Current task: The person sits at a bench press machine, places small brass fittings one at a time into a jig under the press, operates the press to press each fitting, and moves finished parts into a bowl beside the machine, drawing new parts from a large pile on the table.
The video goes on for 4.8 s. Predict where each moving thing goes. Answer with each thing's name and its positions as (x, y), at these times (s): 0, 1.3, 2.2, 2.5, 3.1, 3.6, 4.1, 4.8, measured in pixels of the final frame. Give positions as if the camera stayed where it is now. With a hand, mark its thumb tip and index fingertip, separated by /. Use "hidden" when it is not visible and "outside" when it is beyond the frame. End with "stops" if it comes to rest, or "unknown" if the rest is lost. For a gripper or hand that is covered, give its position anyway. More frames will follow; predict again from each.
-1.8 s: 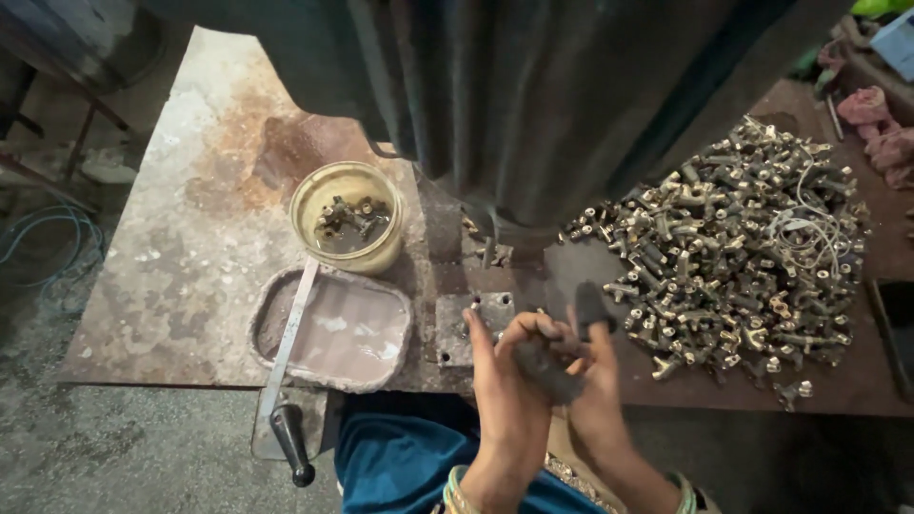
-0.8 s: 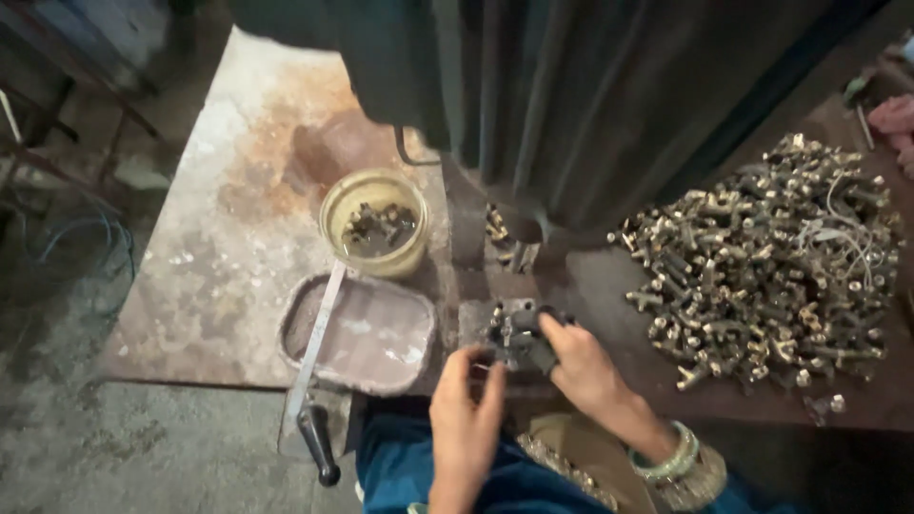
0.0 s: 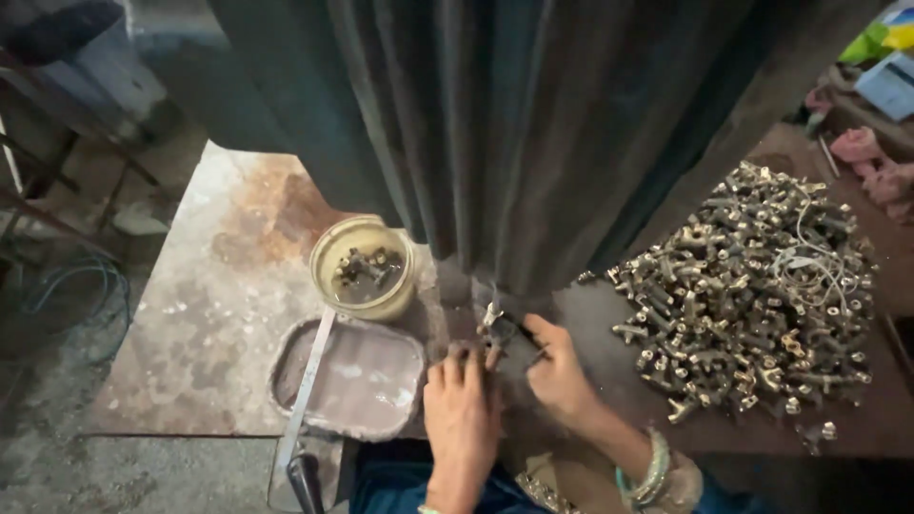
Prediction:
brass fitting: (490, 317) (501, 306) (500, 305) (504, 311) (516, 307) (500, 314) stops
brass fitting: hidden (558, 386) (498, 386) stops
small metal pin: hidden hidden hidden hidden (397, 402) (475, 405) hidden hidden
left hand: (491, 369)/(471, 339) (552, 414)/(561, 390) (579, 432)/(585, 414) (418, 411)/(422, 387) (396, 405)/(397, 392) (468, 425)/(461, 414) (493, 407)/(478, 384) (489, 384)/(485, 344)
right hand: (526, 347)/(517, 319) (518, 322)/(493, 305) (523, 332)/(504, 304) (530, 352)/(513, 314) (533, 349)/(519, 312) (534, 359)/(516, 317) (526, 353)/(502, 318) (521, 363)/(505, 324)

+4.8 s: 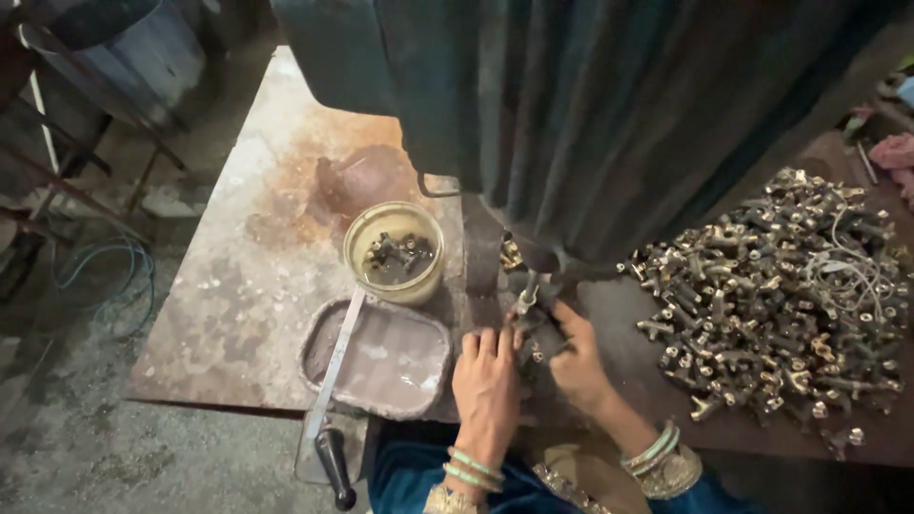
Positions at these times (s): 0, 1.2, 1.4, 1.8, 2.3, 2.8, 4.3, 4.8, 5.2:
brass fitting: (527, 298) (518, 300) (530, 351) (466, 314) (391, 257) hidden hidden hidden hidden
brass fitting: (536, 354) (536, 354) (536, 354) (513, 359) (534, 323) (529, 306) (541, 289) (540, 297) (521, 300)
left hand: (508, 363)/(506, 324) (506, 350)/(512, 322) (493, 365)/(504, 336) (460, 346)/(460, 314) (528, 354)/(521, 320) (549, 383)/(560, 353) (558, 381)/(561, 352) (427, 390)/(434, 370) (423, 380)/(423, 372)
right hand: (540, 343)/(526, 305) (548, 339)/(533, 305) (555, 362)/(535, 325) (587, 402)/(552, 367) (551, 357)/(542, 313) (558, 327)/(549, 289) (539, 309)/(516, 284) (544, 327)/(520, 295) (548, 338)/(521, 295)

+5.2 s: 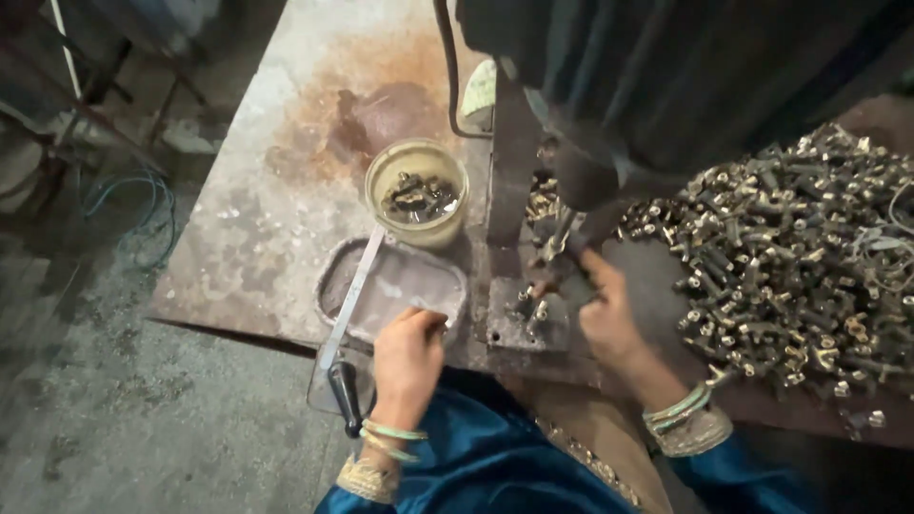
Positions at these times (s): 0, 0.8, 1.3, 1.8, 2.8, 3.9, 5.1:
brass fitting: (554, 243) (554, 232) (596, 230) (594, 224) (721, 153) (678, 238) hidden
brass fitting: (538, 314) (538, 314) (538, 314) (538, 314) (538, 314) (538, 314) (572, 249)
small metal pin: (444, 327) (529, 326) hidden hidden hidden hidden hidden
left hand: (440, 327)/(440, 319) (526, 350)/(522, 336) (549, 338)/(545, 300) (534, 320)/(539, 288) (514, 331)/(505, 308) (528, 295)/(521, 271) (551, 317)/(552, 302)
right hand: (572, 295)/(548, 249) (568, 287)/(544, 248) (565, 281)/(548, 247) (572, 288)/(557, 250) (565, 279)/(544, 244) (570, 320)/(554, 288) (567, 281)/(556, 260)

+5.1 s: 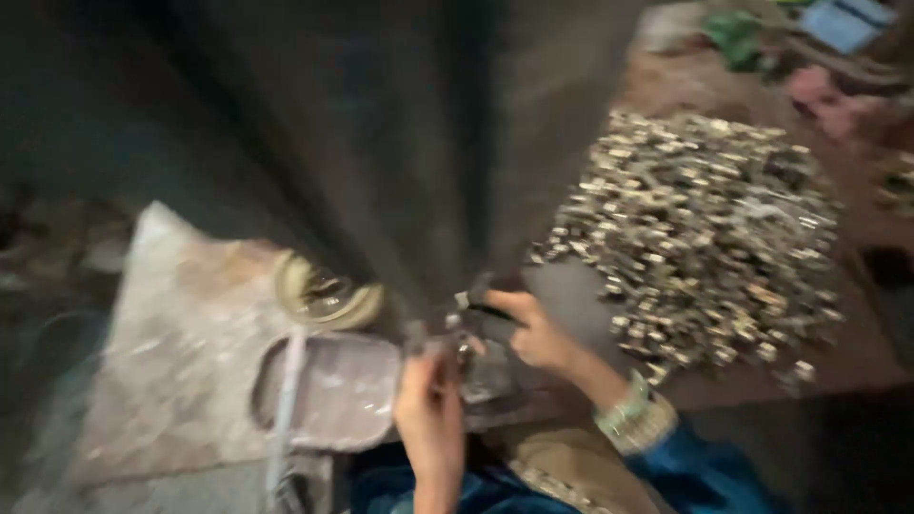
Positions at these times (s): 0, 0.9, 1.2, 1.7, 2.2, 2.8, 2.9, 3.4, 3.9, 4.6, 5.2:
brass fitting: (464, 301) (455, 292) (460, 306) (446, 304) (439, 288) (442, 291) (446, 286) (440, 281) (438, 308) (431, 311) (439, 303)
brass fitting: hidden (528, 379) (480, 371) (459, 357) stops
small metal pin: hidden hidden (524, 355) hidden hidden hidden hidden hidden hidden (427, 398) hidden
left hand: (467, 369)/(465, 354) (531, 390)/(524, 361) (491, 399)/(501, 358) (541, 376)/(533, 326) (502, 460)/(505, 444) (559, 355)/(555, 323) (544, 302)/(545, 281) (541, 350)/(541, 336) (354, 416)/(355, 400) (424, 420)/(421, 408) (440, 380)/(426, 365)
right hand: (477, 327)/(462, 309) (462, 309)/(438, 304) (467, 305)/(445, 294) (467, 322)/(444, 305) (479, 325)/(466, 287) (476, 329)/(455, 293) (481, 322)/(472, 284) (477, 323)/(456, 289) (481, 327)/(451, 299) (465, 336)/(444, 309) (472, 329)/(445, 308)

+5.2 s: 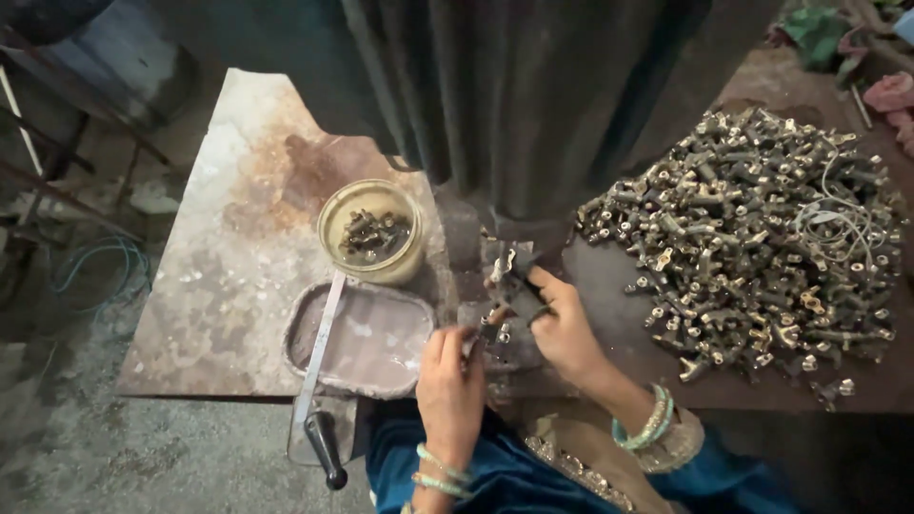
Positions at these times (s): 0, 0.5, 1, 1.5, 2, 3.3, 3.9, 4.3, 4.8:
brass fitting: (501, 267) (499, 265) (502, 279) (499, 271) (448, 302) hidden hidden hidden hidden
brass fitting: (503, 336) (503, 336) (503, 336) (503, 336) (498, 342) (502, 264) (496, 273) (506, 268) (501, 267)
brass fitting: hidden hidden hidden hidden hidden hidden (600, 328) (538, 343) (509, 333)
left hand: (480, 349)/(469, 333) (478, 340)/(464, 316) (491, 309)/(495, 282) (487, 307)/(483, 281) (447, 305)/(445, 288) (633, 287)/(636, 276) (549, 368)/(550, 328) (509, 365)/(503, 324) (573, 358)/(572, 337)
right hand: (520, 303)/(495, 279) (520, 299)/(497, 274) (520, 310)/(507, 278) (526, 307)/(518, 275) (552, 357)/(520, 332) (529, 307)/(506, 270) (514, 282)/(489, 270) stops

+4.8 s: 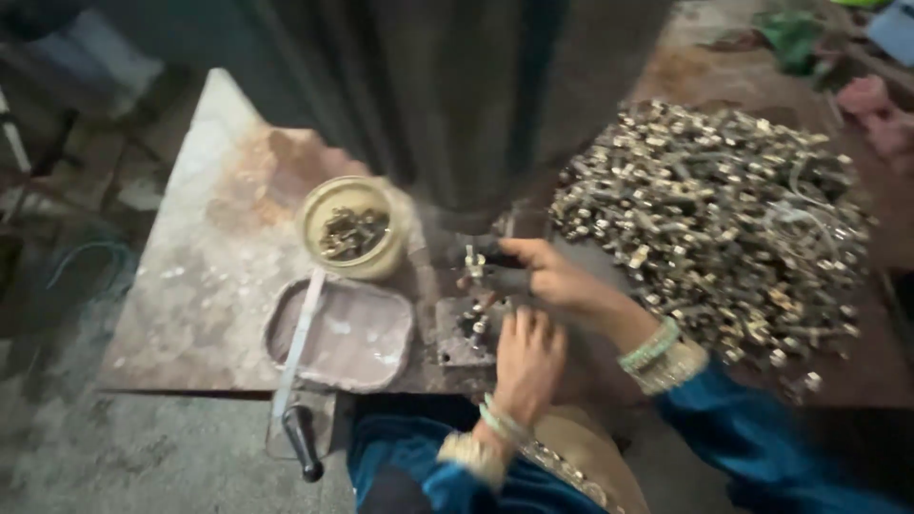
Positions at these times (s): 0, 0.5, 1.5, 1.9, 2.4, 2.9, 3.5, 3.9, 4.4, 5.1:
brass fitting: (474, 263) (427, 261) (443, 266) (450, 266) (463, 260) (462, 263) (465, 272) (483, 307) (359, 233) hidden
brass fitting: (478, 328) (478, 328) (478, 328) (478, 328) (478, 328) (478, 328) (478, 328) (478, 328) (466, 315) (488, 274)
left hand: (552, 353)/(552, 331) (372, 366)/(377, 352) (465, 374)/(458, 358) (472, 361)/(459, 354) (472, 329)/(471, 290) (463, 335)/(450, 310) (449, 335)/(436, 310) (453, 329)/(462, 300) (397, 292)/(386, 268) (473, 298)/(466, 275)
right hand: (491, 280)/(468, 260) (498, 300)/(470, 263) (496, 302)/(470, 266) (490, 293)/(471, 268) (509, 303)/(488, 266) (505, 303)/(481, 269) (507, 297)/(487, 274) (526, 325)/(517, 294) (546, 354)/(511, 331) (510, 298)/(496, 278)

